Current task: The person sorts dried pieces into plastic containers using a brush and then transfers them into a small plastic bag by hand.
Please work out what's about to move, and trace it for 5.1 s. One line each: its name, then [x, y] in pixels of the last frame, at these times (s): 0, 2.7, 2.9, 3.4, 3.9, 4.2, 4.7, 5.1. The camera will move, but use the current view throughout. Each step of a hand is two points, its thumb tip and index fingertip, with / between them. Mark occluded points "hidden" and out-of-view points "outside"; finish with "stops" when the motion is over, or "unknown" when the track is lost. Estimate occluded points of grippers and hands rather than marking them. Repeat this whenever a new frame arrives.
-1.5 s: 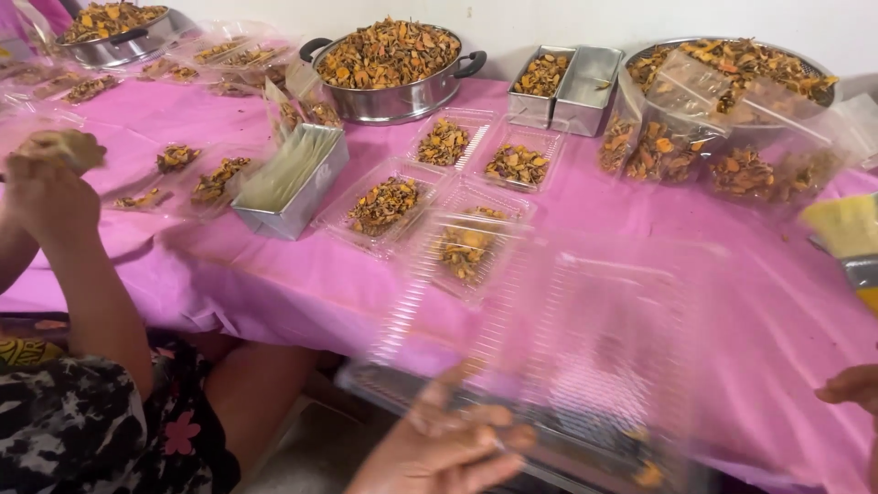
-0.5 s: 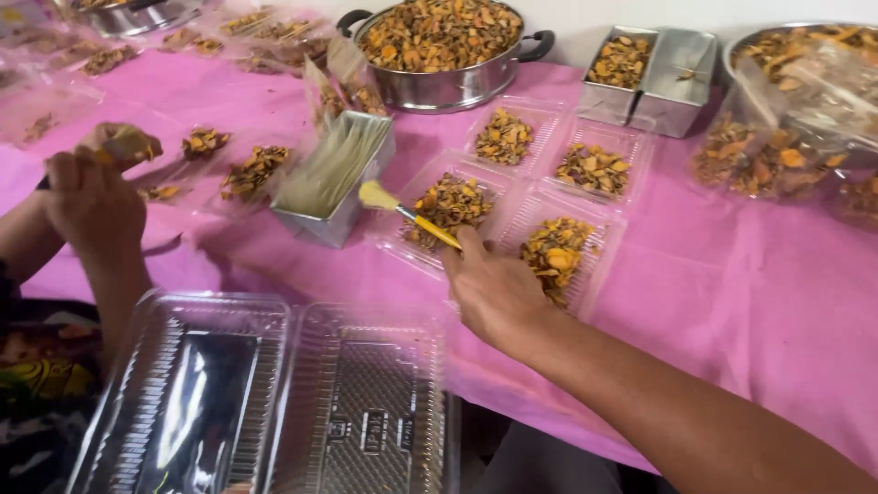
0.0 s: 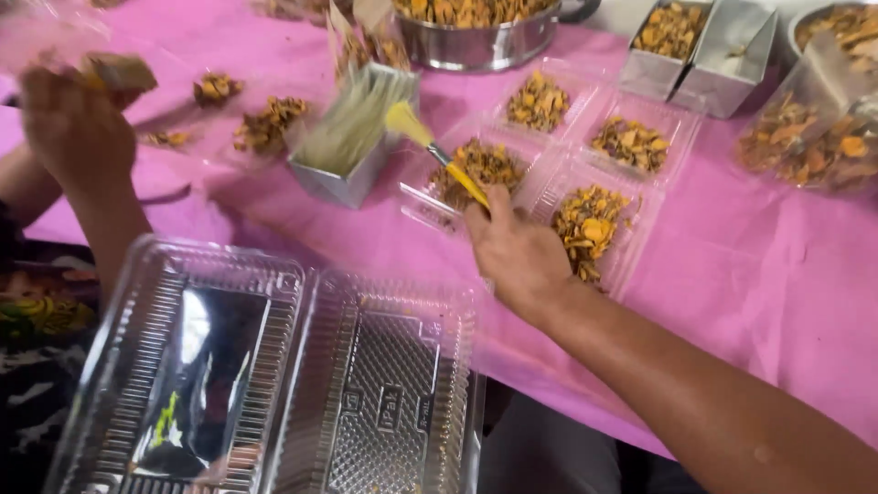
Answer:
clear plastic clamshell container: [281, 384] outside stops
yellow-handled paintbrush: [442, 158] outside outside [858, 308] [808, 275] [844, 264] [863, 276] outside
left hand: [93, 99]/[91, 88] [551, 484]/[583, 481] [687, 429]/[725, 426] [733, 408]/[750, 399] [741, 417]/[755, 408] [732, 412]/[756, 407] [735, 414]/[758, 413] [727, 414]/[753, 413]
right hand: [492, 235]/[478, 212] outside outside outside/[835, 303] [809, 286]/[774, 281] [846, 270]/[813, 266] [875, 283]/[835, 275] outside

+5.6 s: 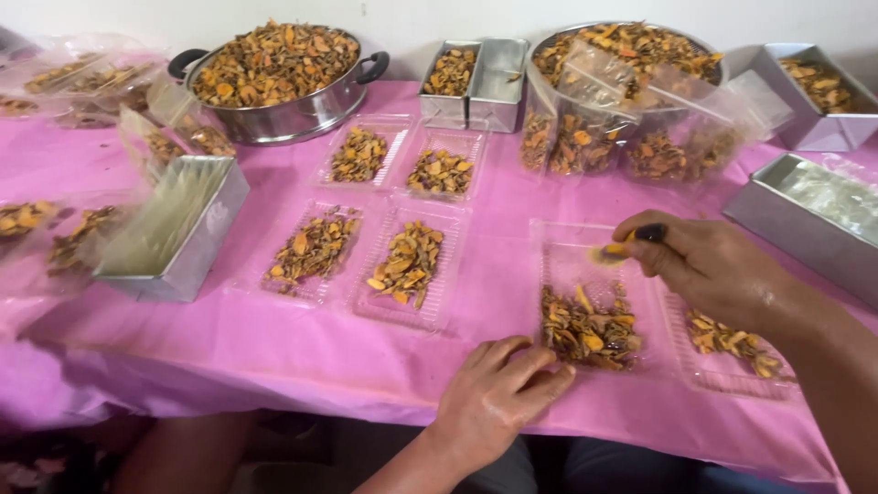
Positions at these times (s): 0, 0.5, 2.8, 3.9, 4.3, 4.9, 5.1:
yellow-handled paintbrush: [624, 246] [619, 251] [756, 321] [802, 309] outside [858, 356] [862, 359]
thin dried orange sliver: [582, 296] [582, 296] hidden [647, 314] [612, 252] [599, 252] [599, 252]
left hand: [551, 373]/[564, 369] [556, 374]/[566, 371] [604, 310]/[600, 344] [619, 317]/[621, 307] [581, 255]/[589, 259] [575, 314]/[571, 335] [568, 336]/[585, 351]
right hand: [636, 249]/[618, 246] [627, 257]/[611, 253] [817, 328]/[795, 310] outside/[864, 315] outside outside outside

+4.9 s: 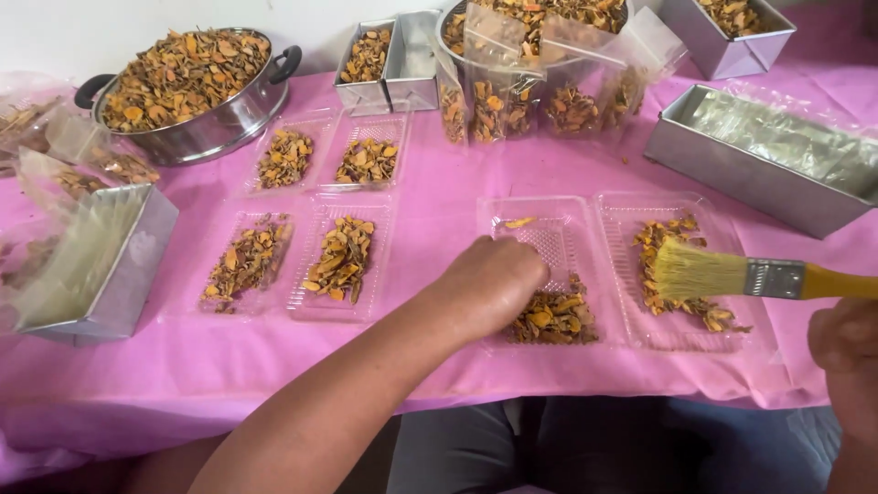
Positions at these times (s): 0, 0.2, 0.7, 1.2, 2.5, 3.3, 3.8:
yellow-handled paintbrush: [789, 280] [779, 285] [773, 282] [770, 279] [700, 315] [772, 307] [796, 312]
small dried orange slice: hidden hidden hidden hidden [558, 271] [533, 223] hidden
left hand: [511, 287]/[504, 310] [508, 310]/[524, 322] [523, 313]/[531, 328] [540, 294]/[539, 312] [556, 277]/[557, 265] [524, 223]/[538, 224] [517, 252]/[531, 268]
right hand: [848, 345]/[835, 334] outside/[877, 278] outside/[872, 275] outside/[863, 272] [765, 300]/[740, 303] [797, 317]/[799, 305] [835, 325]/[835, 312]

